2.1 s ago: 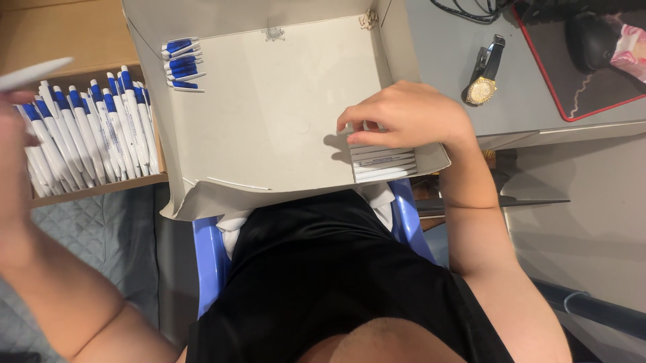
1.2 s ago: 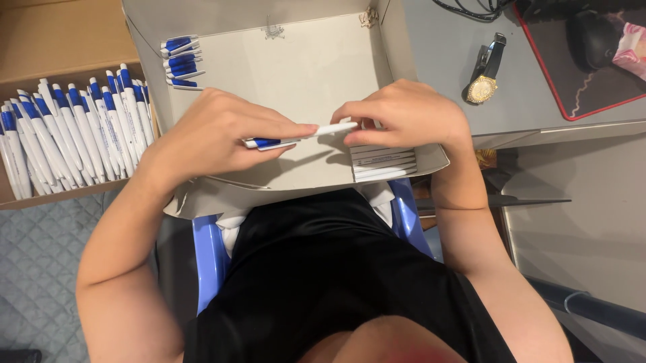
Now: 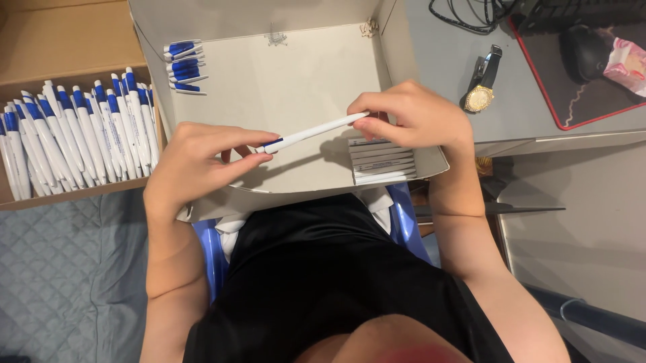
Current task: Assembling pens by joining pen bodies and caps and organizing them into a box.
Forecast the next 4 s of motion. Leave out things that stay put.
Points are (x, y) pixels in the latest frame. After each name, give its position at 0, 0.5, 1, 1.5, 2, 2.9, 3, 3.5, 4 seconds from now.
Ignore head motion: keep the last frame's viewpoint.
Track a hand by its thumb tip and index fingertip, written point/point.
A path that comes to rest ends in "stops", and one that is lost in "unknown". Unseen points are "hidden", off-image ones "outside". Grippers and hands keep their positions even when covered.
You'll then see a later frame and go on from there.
blue pen cap with white clip: (272, 145) (276, 143) (276, 140) (276, 135) stops
left hand: (265, 155)/(276, 139) (266, 153)/(277, 130) (269, 148)/(277, 133) (269, 142)/(278, 130) (268, 140)/(279, 133) (267, 136)/(281, 135) (267, 136)/(282, 137) (262, 131)/(281, 135) (271, 147)/(276, 125)
right hand: (357, 120)/(355, 128) (357, 123)/(361, 128) (351, 120)/(366, 140) (354, 116)/(351, 130) (355, 112)/(352, 129) (350, 119)/(347, 123) (350, 120)/(347, 123) (349, 121)/(344, 114) (353, 108)/(348, 123)

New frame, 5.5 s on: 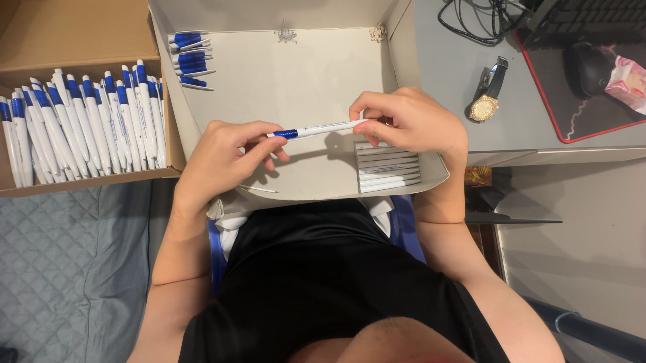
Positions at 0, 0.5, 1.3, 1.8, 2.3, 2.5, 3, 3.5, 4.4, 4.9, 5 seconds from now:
right hand: (356, 125)/(355, 125) (358, 129)/(355, 121) (366, 124)/(365, 136) (365, 119)/(364, 133) (364, 124)/(360, 132) stops

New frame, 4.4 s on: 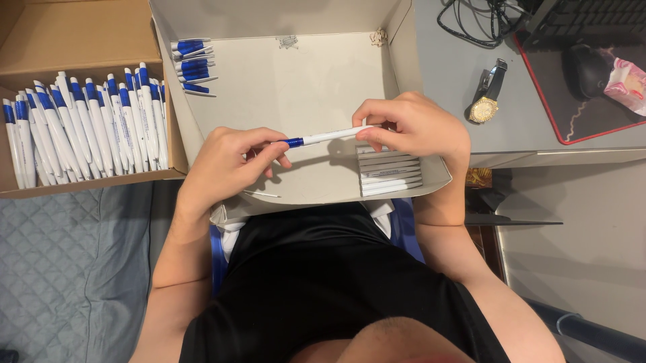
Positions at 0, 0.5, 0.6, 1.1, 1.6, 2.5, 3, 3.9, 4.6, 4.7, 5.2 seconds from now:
left hand: (280, 145)/(293, 149) (282, 142)/(295, 143) (284, 145)/(297, 138) (282, 148)/(292, 132) (281, 146)/(295, 145) (286, 151)/(295, 130) (285, 152)/(289, 137) (282, 147)/(291, 150) (285, 157)/(290, 134) (285, 158)/(288, 133) (284, 153)/(291, 141)

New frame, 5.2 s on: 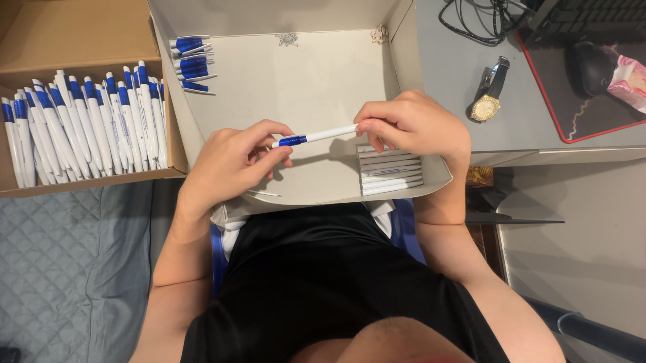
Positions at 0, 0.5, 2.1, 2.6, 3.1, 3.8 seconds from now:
white pen barrel: (337, 132) (342, 133) (343, 114) (358, 111) (354, 118) (352, 120)
blue pen cap with white clip: (291, 141) (293, 143) (272, 37) (263, 42) (258, 45) hidden
left hand: (284, 152)/(291, 139) (285, 146)/(292, 152) (258, 47)/(227, 52) unknown
right hand: (362, 123)/(364, 138) (361, 131)/(358, 130) (362, 123)/(358, 126) (363, 131)/(363, 130) (366, 135)/(362, 136) (358, 140)/(369, 138)

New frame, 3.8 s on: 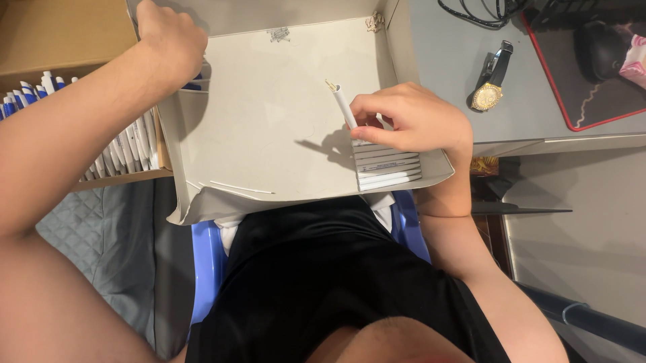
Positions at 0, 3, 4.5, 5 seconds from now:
right hand: (353, 132)/(365, 129) (360, 138)/(365, 135) (290, 137)/(297, 133) (307, 128)/(320, 131)

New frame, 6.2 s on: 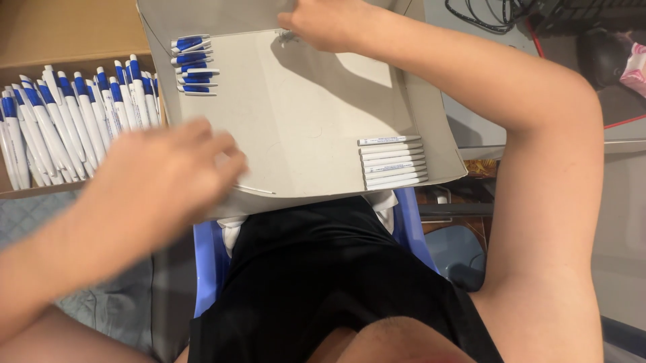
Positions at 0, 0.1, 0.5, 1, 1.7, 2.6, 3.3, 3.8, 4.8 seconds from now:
left hand: (208, 161)/(227, 179) (250, 213)/(270, 234) (370, 284)/(390, 266) (470, 282)/(459, 295) (470, 277)/(463, 280) (469, 260)/(485, 262) (470, 264)/(477, 275) (385, 281)/(407, 252) (61, 117)/(31, 111)
right hand: (313, 25)/(308, 27) (309, 22)/(308, 25) (312, 19)/(303, 23) (319, 14)/(315, 23) (331, 35)/(331, 30) (375, 87)/(363, 97) (375, 101)/(363, 113) (363, 127)/(367, 127) (374, 122)/(357, 117)

